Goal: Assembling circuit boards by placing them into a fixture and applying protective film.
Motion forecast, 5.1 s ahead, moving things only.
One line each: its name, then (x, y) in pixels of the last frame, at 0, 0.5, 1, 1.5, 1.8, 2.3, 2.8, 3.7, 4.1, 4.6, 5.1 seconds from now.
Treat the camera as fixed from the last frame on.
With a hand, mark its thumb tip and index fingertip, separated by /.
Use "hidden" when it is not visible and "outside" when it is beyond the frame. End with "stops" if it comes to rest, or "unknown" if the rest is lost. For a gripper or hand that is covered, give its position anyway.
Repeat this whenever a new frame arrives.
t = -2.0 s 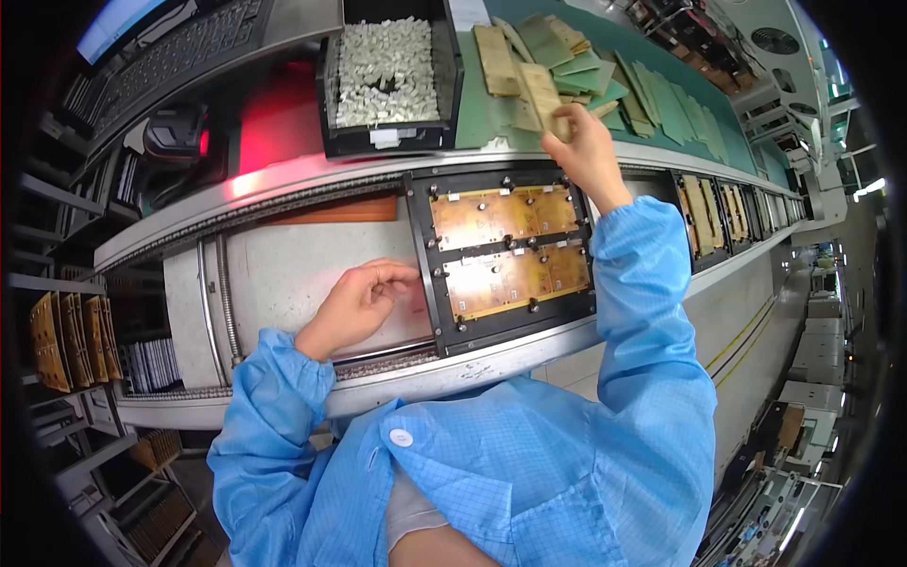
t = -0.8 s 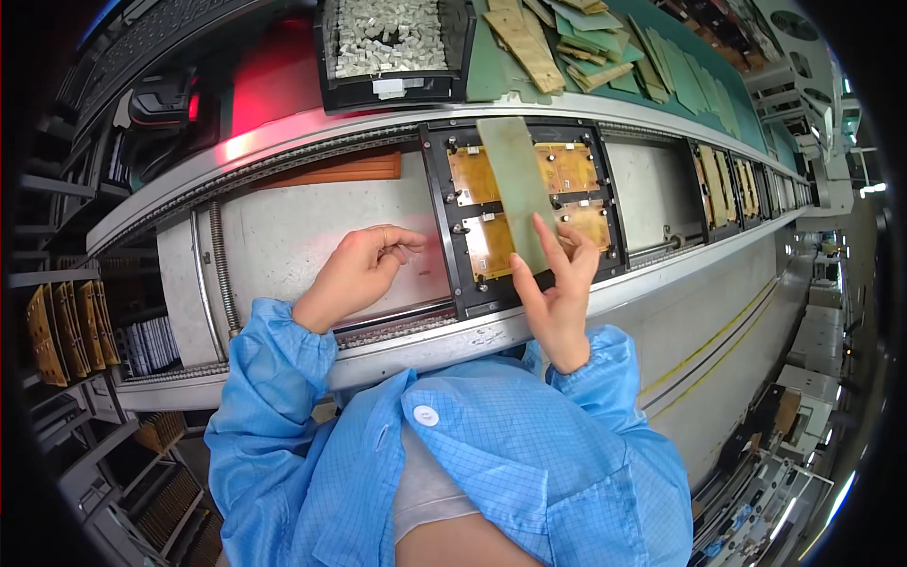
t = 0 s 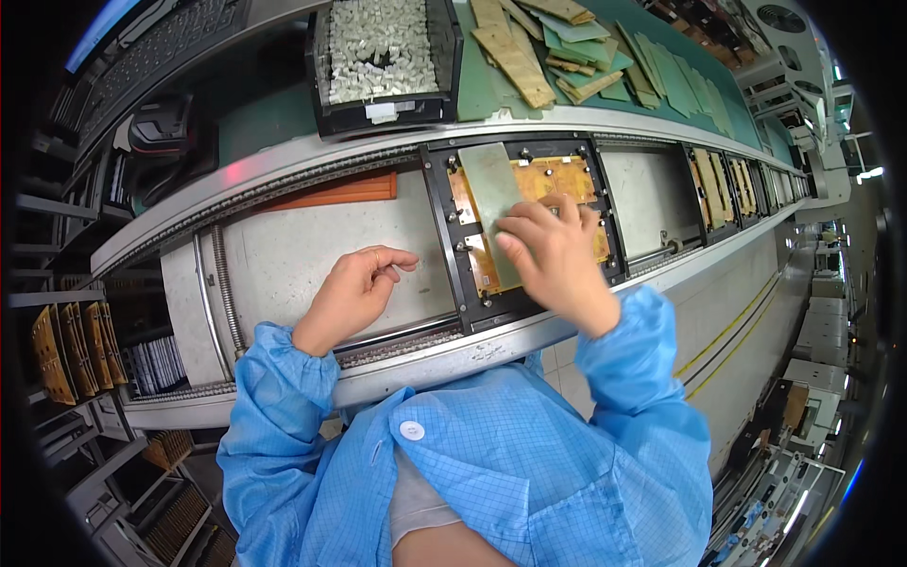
green cover strip: (496, 210) (738, 366) stops
tan cover strip: (513, 65) (526, 63) (568, 191) (752, 343) stops
black fixture loaded with boards: (524, 227) (524, 227) (524, 227) (524, 227) (546, 215) (603, 199) (743, 361) stops
left hand: (381, 282)/(412, 264) (383, 271)/(403, 256) (376, 273)/(403, 256) (367, 264)/(394, 250) (325, 249)/(350, 228) (270, 295)/(282, 273) (198, 374)/(195, 351) outside outside outside outside
right hand: (506, 241)/(507, 225) (537, 99)/(553, 81) (576, 231)/(587, 210) (466, 303)/(465, 277) (414, 326)/(439, 297) (498, 253)/(530, 250) (563, 214)/(562, 195) (356, 237)/(336, 232) (361, 228)/(341, 226) outside/(331, 523) outside

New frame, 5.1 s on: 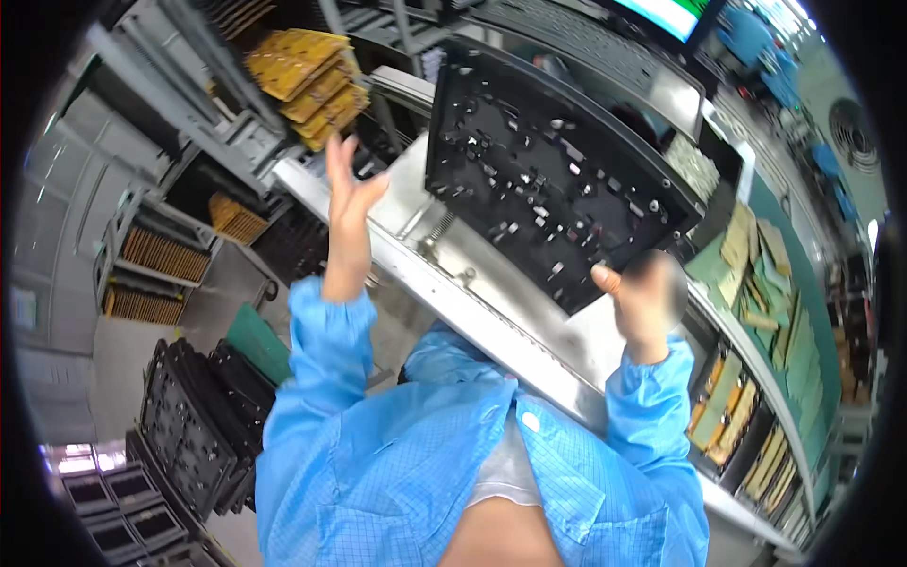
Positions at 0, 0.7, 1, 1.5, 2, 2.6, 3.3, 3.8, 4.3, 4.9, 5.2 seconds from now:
black fixture tray: (553, 177) (563, 264) (603, 232) (534, 305) (528, 293) (551, 302) stops
yellow circuit board panel: hidden hidden hidden hidden hidden (322, 58) (338, 60) (339, 63) (337, 68) (351, 77) (386, 91)
left hand: (379, 179)/(336, 138) (498, 210)/(516, 165) (535, 166)/(540, 118) (537, 203)/(521, 196) (518, 190)/(508, 188) (306, 92)/(306, 103) (320, 96)/(313, 110) (324, 95)/(325, 105) (308, 107)/(325, 110) (323, 107)/(336, 99) (368, 138)/(372, 123)
right hand: (595, 274)/(623, 219) (642, 295)/(655, 257) (656, 302)/(688, 265) (629, 308)/(626, 300) (629, 285)/(618, 275) (644, 287)/(641, 281) (631, 237)/(631, 216) (379, 52)/(386, 64) (379, 60)/(375, 69) (406, 66)/(398, 76) (460, 91)/(446, 99)

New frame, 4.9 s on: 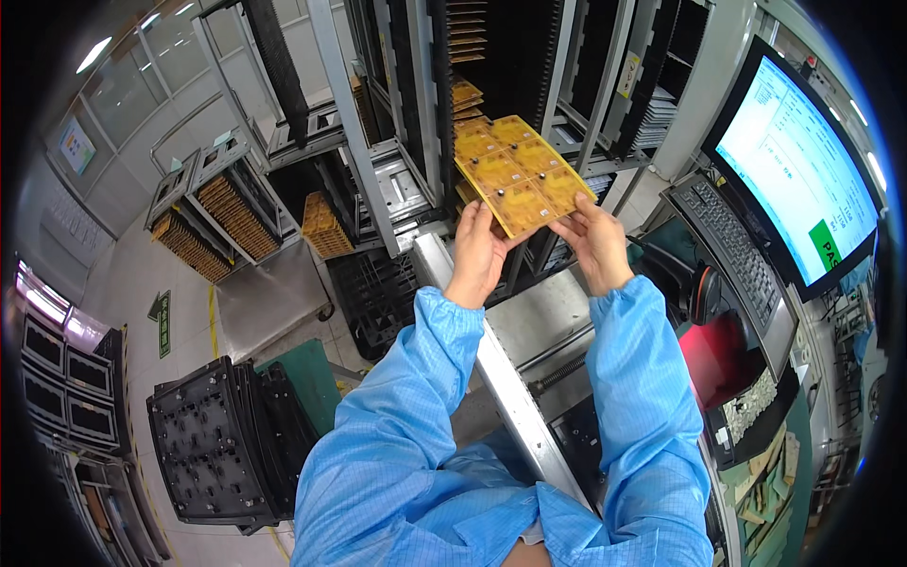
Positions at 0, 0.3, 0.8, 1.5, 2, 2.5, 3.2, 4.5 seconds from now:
yellow circuit board panel: (522, 176) (556, 214) (609, 313) (716, 455) (711, 393) (704, 360) (783, 465) (791, 393)
yellow circuit board panel: hidden hidden hidden (616, 416) (484, 388) (484, 390) (481, 391) (513, 399)
left hand: (483, 198)/(498, 192) (521, 262)/(528, 244) (578, 370)/(569, 342) (555, 447)/(563, 421) (427, 425)/(433, 403) (431, 422)/(436, 402) (425, 416)/(440, 390) (445, 406)/(480, 395)
right hand: (581, 191)/(566, 194) (627, 252)/(607, 248) (689, 369)/(670, 366) (751, 515)/(747, 505) (733, 444)/(727, 434) (719, 398)/(714, 394) (775, 525)/(780, 507) (562, 451)/(567, 431)

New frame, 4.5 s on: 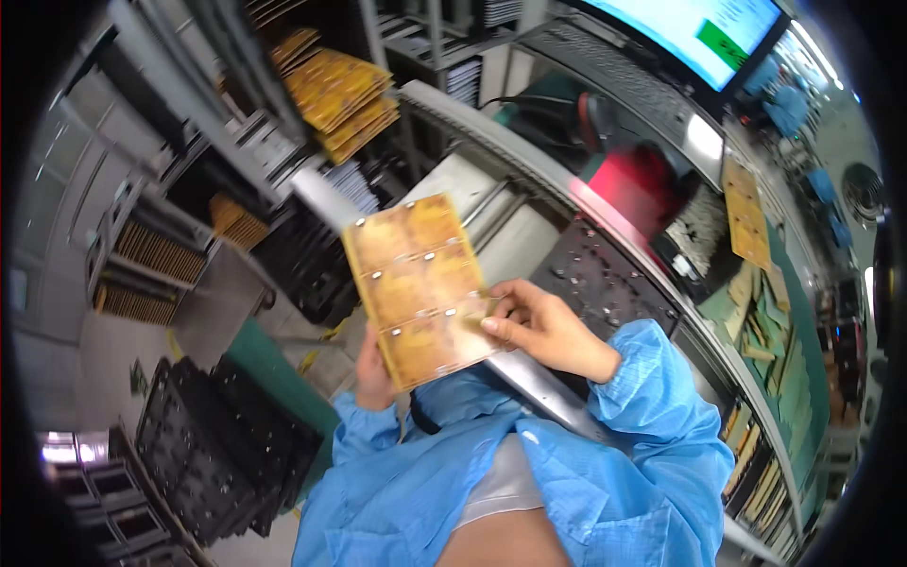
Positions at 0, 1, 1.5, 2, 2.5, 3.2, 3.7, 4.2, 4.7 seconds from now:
yellow circuit board panel: (422, 291) (543, 275) (653, 226) (654, 199) (663, 248) (702, 329) (713, 346) (724, 357) (738, 372)
yellow circuit board panel: hidden (440, 284) (391, 273) (386, 282) (398, 271) (456, 276) (509, 298) (540, 302) (570, 280)
left hand: (365, 326)/(397, 303) (407, 311)/(428, 291) (328, 323)/(344, 294) (328, 329)/(343, 302) (332, 321)/(351, 293) (366, 289)/(385, 260) (429, 279)/(470, 271) (469, 263)/(510, 267) (491, 302)/(534, 256)
right hand: (489, 324)/(490, 303) (593, 281)/(592, 267) (636, 242)/(657, 234) (625, 198)/(633, 193) (642, 287)/(664, 263) (722, 371)/(733, 341) (725, 388)/(732, 356) (728, 395)/(738, 363) (730, 409)/(740, 381)

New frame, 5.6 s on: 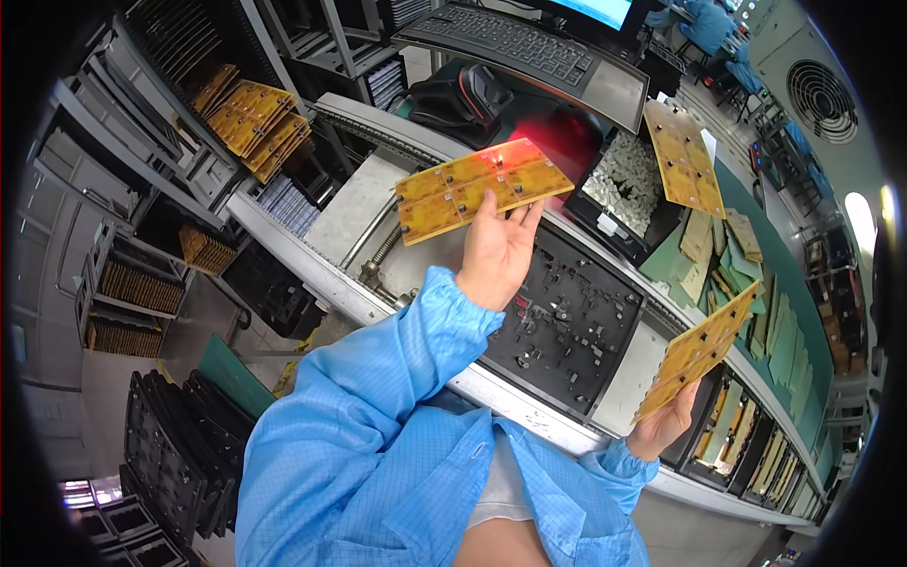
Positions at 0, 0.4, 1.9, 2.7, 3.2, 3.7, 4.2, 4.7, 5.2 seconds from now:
yellow circuit board panel: (699, 350) (699, 352) (636, 292) (607, 276) (571, 212) (557, 195) (556, 211) (518, 187) (525, 161)
yellow circuit board panel: (479, 189) (479, 166) (149, 461) stops
left hand: (485, 184)/(502, 171) (482, 158)/(499, 145) (161, 483)/(147, 481) (575, 322)/(552, 232) (568, 233)/(548, 186) (550, 211)/(526, 174) (550, 213)/(537, 177) (456, 180)/(446, 177) (443, 183)/(435, 179)
right hand: (689, 386)/(700, 356) (690, 387)/(698, 356) (650, 331)/(639, 302) (633, 324)/(654, 278) (584, 242)/(612, 204) (568, 226)/(597, 194) (569, 233)/(594, 209) (541, 182)/(556, 174) (546, 155)/(560, 153)

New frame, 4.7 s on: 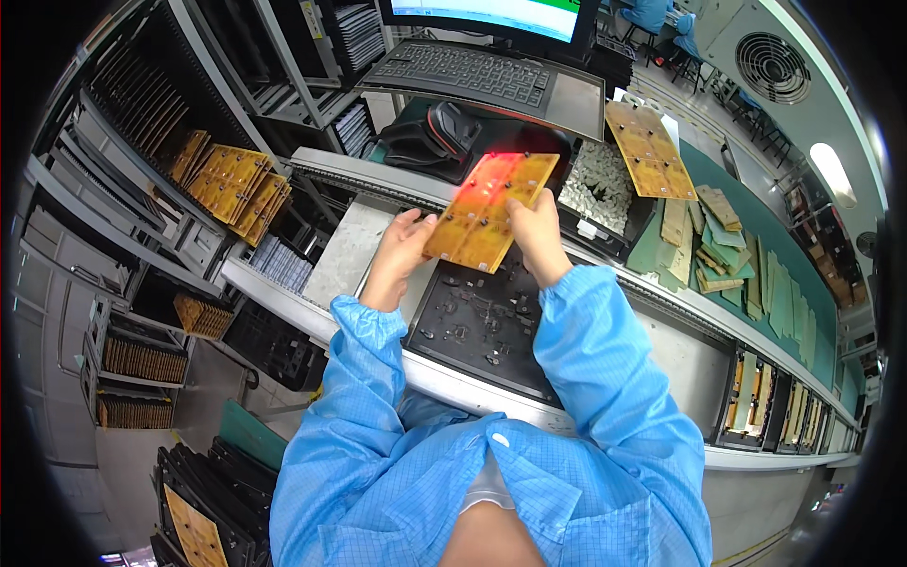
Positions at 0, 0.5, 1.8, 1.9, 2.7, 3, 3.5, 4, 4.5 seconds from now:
yellow circuit board panel: (490, 210) (493, 185) (722, 310) (720, 325) (699, 350) (690, 353) (543, 329) (526, 348) (524, 354)
yellow circuit board half-panel: hidden hidden (554, 262) (545, 276) (536, 291) (536, 294) stops
left hand: (434, 216)/(423, 213) (422, 220)/(412, 217) (568, 269)/(574, 242) (565, 285)/(576, 261) (551, 321)/(572, 284) (542, 338)/(558, 292) (488, 286)/(496, 278) (473, 313)/(483, 297) (495, 385)/(514, 331)
right hand: (511, 201)/(522, 190) (510, 175)/(523, 169) (710, 308)/(734, 297) (708, 324)/(731, 314) (694, 344)/(709, 338) (699, 348)/(708, 335) (614, 357)/(631, 323) (593, 368)/(592, 342) (571, 393)/(566, 365)

